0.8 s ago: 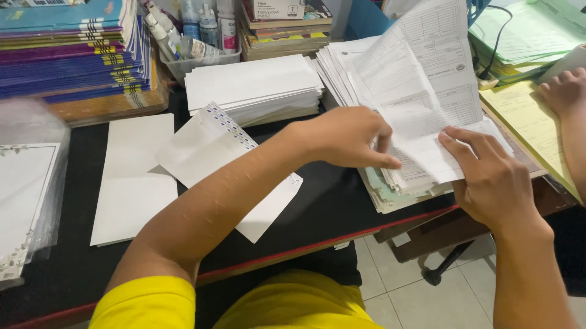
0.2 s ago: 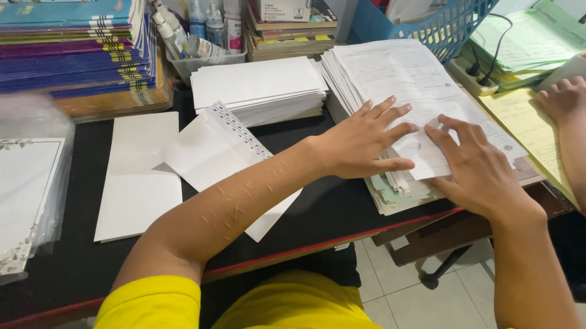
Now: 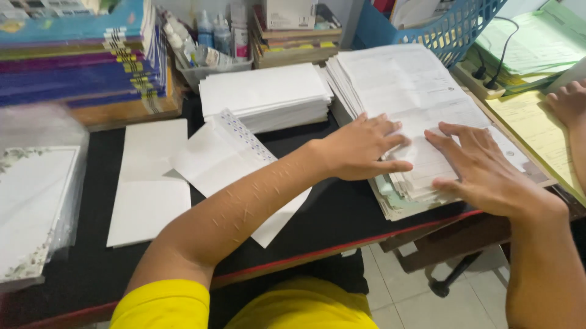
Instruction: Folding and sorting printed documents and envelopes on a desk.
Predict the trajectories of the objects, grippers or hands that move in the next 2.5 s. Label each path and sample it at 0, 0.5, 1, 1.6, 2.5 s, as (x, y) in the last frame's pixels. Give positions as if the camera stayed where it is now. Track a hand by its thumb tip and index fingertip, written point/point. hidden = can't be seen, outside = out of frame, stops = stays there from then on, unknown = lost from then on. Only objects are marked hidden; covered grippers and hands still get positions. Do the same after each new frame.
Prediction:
creased printed document: (423, 111) (415, 115) (403, 121) stops
white envelope with blue-patterned flap: (236, 164) (236, 164) (236, 164) (239, 182) (213, 183)
left hand: (409, 170)/(409, 144) (406, 173)/(407, 150) (377, 120)/(366, 91) (194, 145)/(205, 115) (150, 74)/(138, 123)
right hand: (432, 184)/(426, 131) (422, 129)/(428, 99) (463, 91)/(504, 141) (250, 164)/(272, 155) (243, 143)/(235, 141)

